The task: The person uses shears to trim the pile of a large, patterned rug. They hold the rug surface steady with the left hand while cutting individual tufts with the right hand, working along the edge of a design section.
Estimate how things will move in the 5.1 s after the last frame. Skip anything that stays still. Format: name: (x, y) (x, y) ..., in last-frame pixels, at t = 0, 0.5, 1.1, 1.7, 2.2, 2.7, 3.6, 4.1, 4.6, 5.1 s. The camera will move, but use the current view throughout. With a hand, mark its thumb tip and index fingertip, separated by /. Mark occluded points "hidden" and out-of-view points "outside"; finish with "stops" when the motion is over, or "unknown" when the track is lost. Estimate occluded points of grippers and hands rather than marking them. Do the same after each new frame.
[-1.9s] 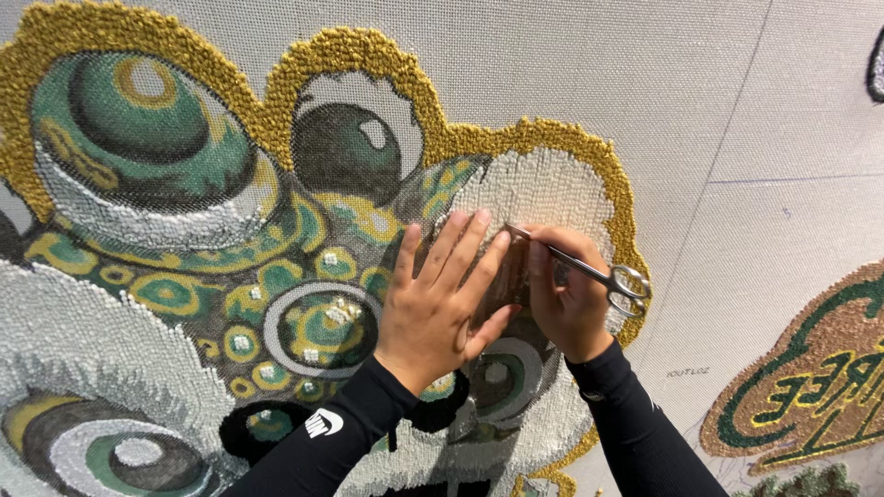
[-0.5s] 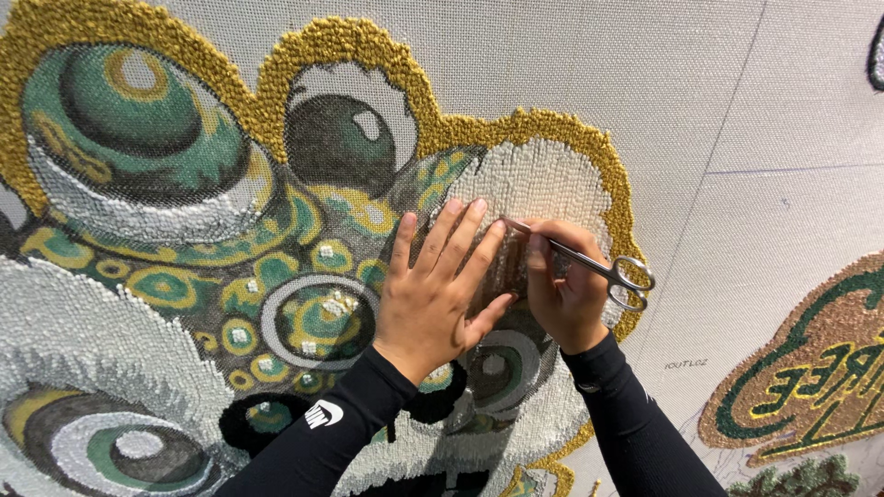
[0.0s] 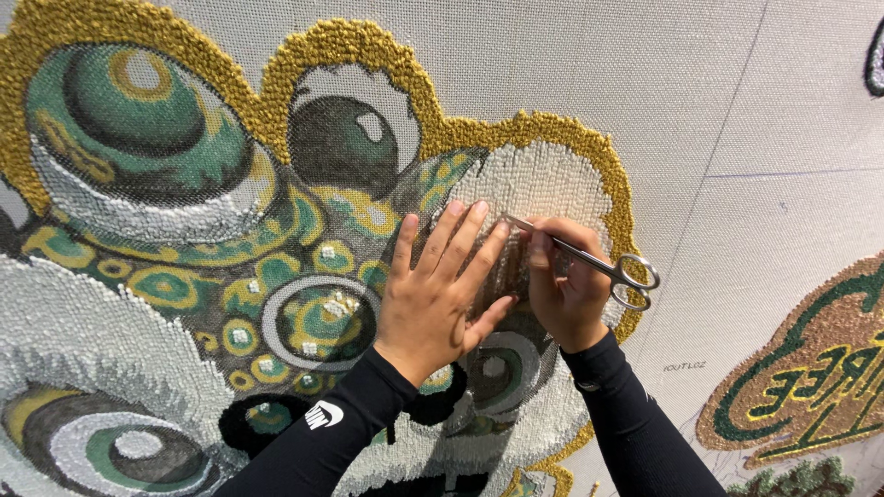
small silver metal scissors: (587, 258) (590, 259) (585, 258) (573, 250) (582, 258) (568, 253) (567, 259) (575, 263) (558, 251) (565, 255)
left hand: (509, 301)/(502, 227) (508, 298)/(491, 217) (511, 297)/(481, 210) (507, 298)/(495, 221) (504, 302)/(497, 224) (500, 303)/(491, 229) (494, 299)/(479, 223) (495, 300)/(481, 224) (492, 309)/(485, 225) (496, 301)/(480, 223)
right hand: (537, 238)/(544, 225) (538, 241)/(543, 228) (534, 238)/(538, 224) (527, 233)/(530, 221) (532, 236)/(537, 225) (516, 235)/(519, 225) (519, 236)/(524, 227) (524, 236)/(529, 226) (509, 230)/(513, 223) (517, 235)/(520, 224)

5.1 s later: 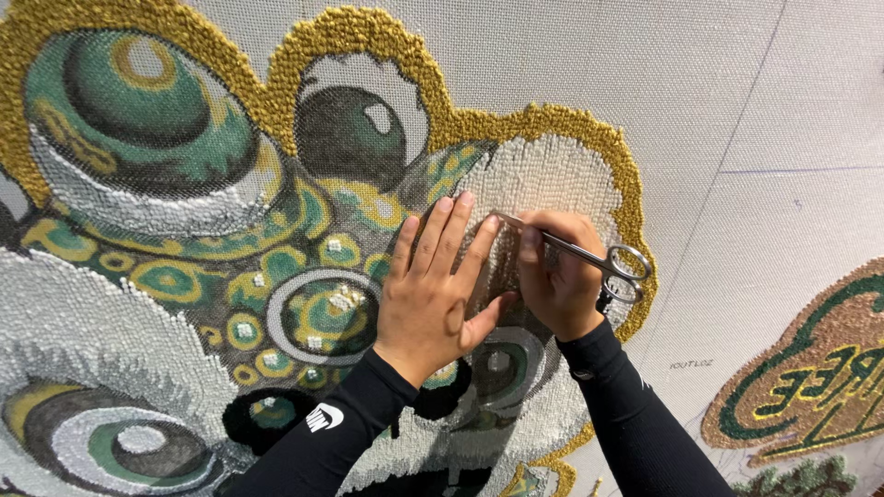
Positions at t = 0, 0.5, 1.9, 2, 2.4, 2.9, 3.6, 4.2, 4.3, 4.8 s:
small silver metal scissors: (577, 251) (567, 248) (578, 270) (571, 265) (578, 265) (565, 255) stops
right hand: (529, 231)/(532, 219) (518, 225)/(521, 219) (528, 246)/(535, 238) (525, 245)/(530, 235) (529, 243)/(534, 235) (519, 234)/(522, 226) (519, 232)/(520, 224) (526, 236)/(530, 227) stops

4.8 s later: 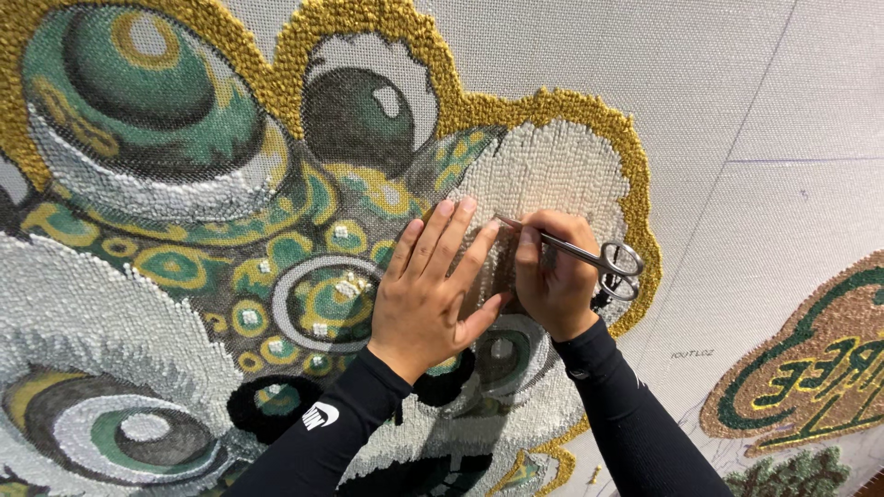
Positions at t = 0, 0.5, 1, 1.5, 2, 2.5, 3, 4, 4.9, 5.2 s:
small silver metal scissors: (575, 250) (580, 252) (592, 264) (584, 265) (587, 267) (577, 257) (573, 255) (575, 283) (564, 276) (571, 283)
left hand: (499, 298)/(492, 225) (502, 292)/(483, 219) (504, 293)/(481, 217) (501, 291)/(476, 213) unknown
right hand: (531, 234)/(533, 224) (536, 235)/(536, 226) (543, 242)/(546, 234) (536, 242)/(539, 232) (538, 244)/(542, 236) (534, 236)/(536, 229) (531, 237)/(531, 230) (524, 262)/(532, 253) stops

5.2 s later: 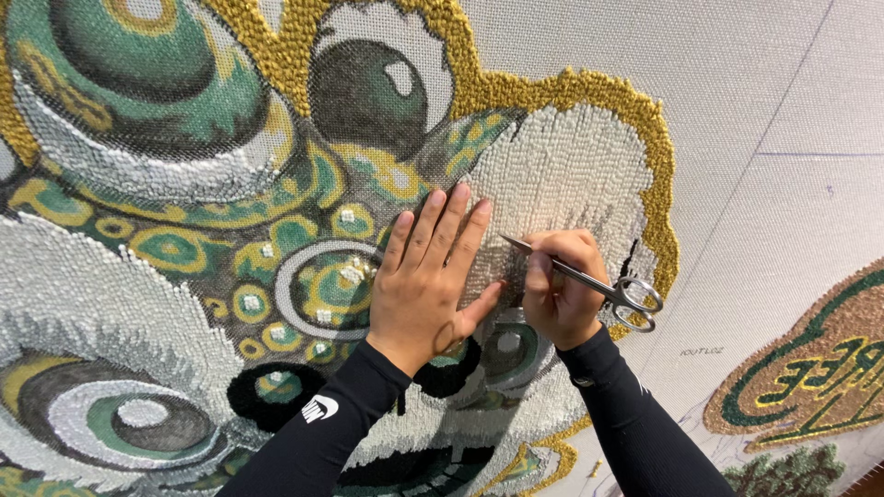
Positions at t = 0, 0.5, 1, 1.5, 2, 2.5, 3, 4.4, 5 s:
small silver metal scissors: (587, 279) (579, 275) (575, 274) (566, 270) (571, 274) (576, 275) (582, 279) (588, 285) (576, 306)
right hand: (537, 252)/(542, 243) (536, 251)/(537, 244) (528, 252)/(533, 243) (520, 244)/(523, 238) (527, 253)/(530, 242) (533, 253)/(534, 244) (534, 251)/(537, 244) (541, 256)/(545, 248) (533, 278)/(535, 272)

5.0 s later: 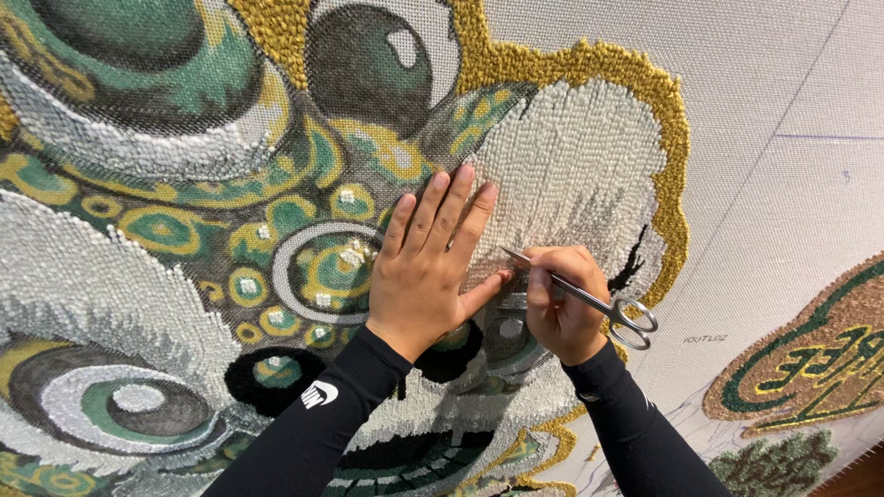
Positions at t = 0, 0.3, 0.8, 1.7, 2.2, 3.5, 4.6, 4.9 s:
small silver metal scissors: (584, 295) (575, 287) (581, 287) (577, 280) (579, 283) (564, 297) (664, 316) (678, 297)
left hand: (506, 270)/(488, 187) (502, 272)/(488, 189) (496, 265)/(500, 207) (494, 265)/(496, 203) (506, 286)/(495, 205) (504, 299)/(495, 204) (508, 286)/(500, 213) (503, 289)/(493, 221)
right hand: (540, 265)/(543, 259) (533, 257)/(531, 251) (540, 258)/(543, 252) (538, 253)/(539, 246) (539, 256)/(541, 250) (525, 268)/(527, 262) (630, 291)/(627, 282) (640, 273)/(636, 266)

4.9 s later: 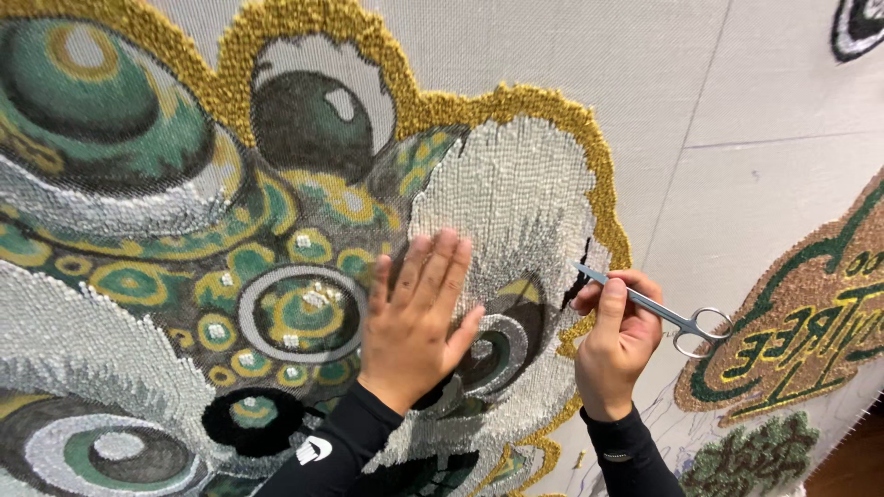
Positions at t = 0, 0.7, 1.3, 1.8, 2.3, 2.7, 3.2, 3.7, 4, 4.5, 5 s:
small silver metal scissors: (653, 306) (635, 301) (665, 274) (657, 257) (647, 229) (648, 218) (656, 217) (658, 212) (636, 206) (647, 208) (640, 206)
left hand: (480, 307)/(463, 242) (517, 331)/(494, 257) (522, 324)/(496, 251) (537, 313)/(514, 237) (561, 287)/(531, 205) (568, 280)/(540, 198) (554, 272)/(537, 187) stops
right hand: (615, 285)/(611, 278) (593, 292)/(595, 274) (633, 269)/(616, 255) (595, 247)/(594, 222) (583, 215)/(587, 194) (584, 199)/(589, 181) (594, 201)/(603, 187) (595, 192)/(601, 179) (573, 189)/(579, 174) (587, 191)/(595, 179) (577, 192)/(586, 179)

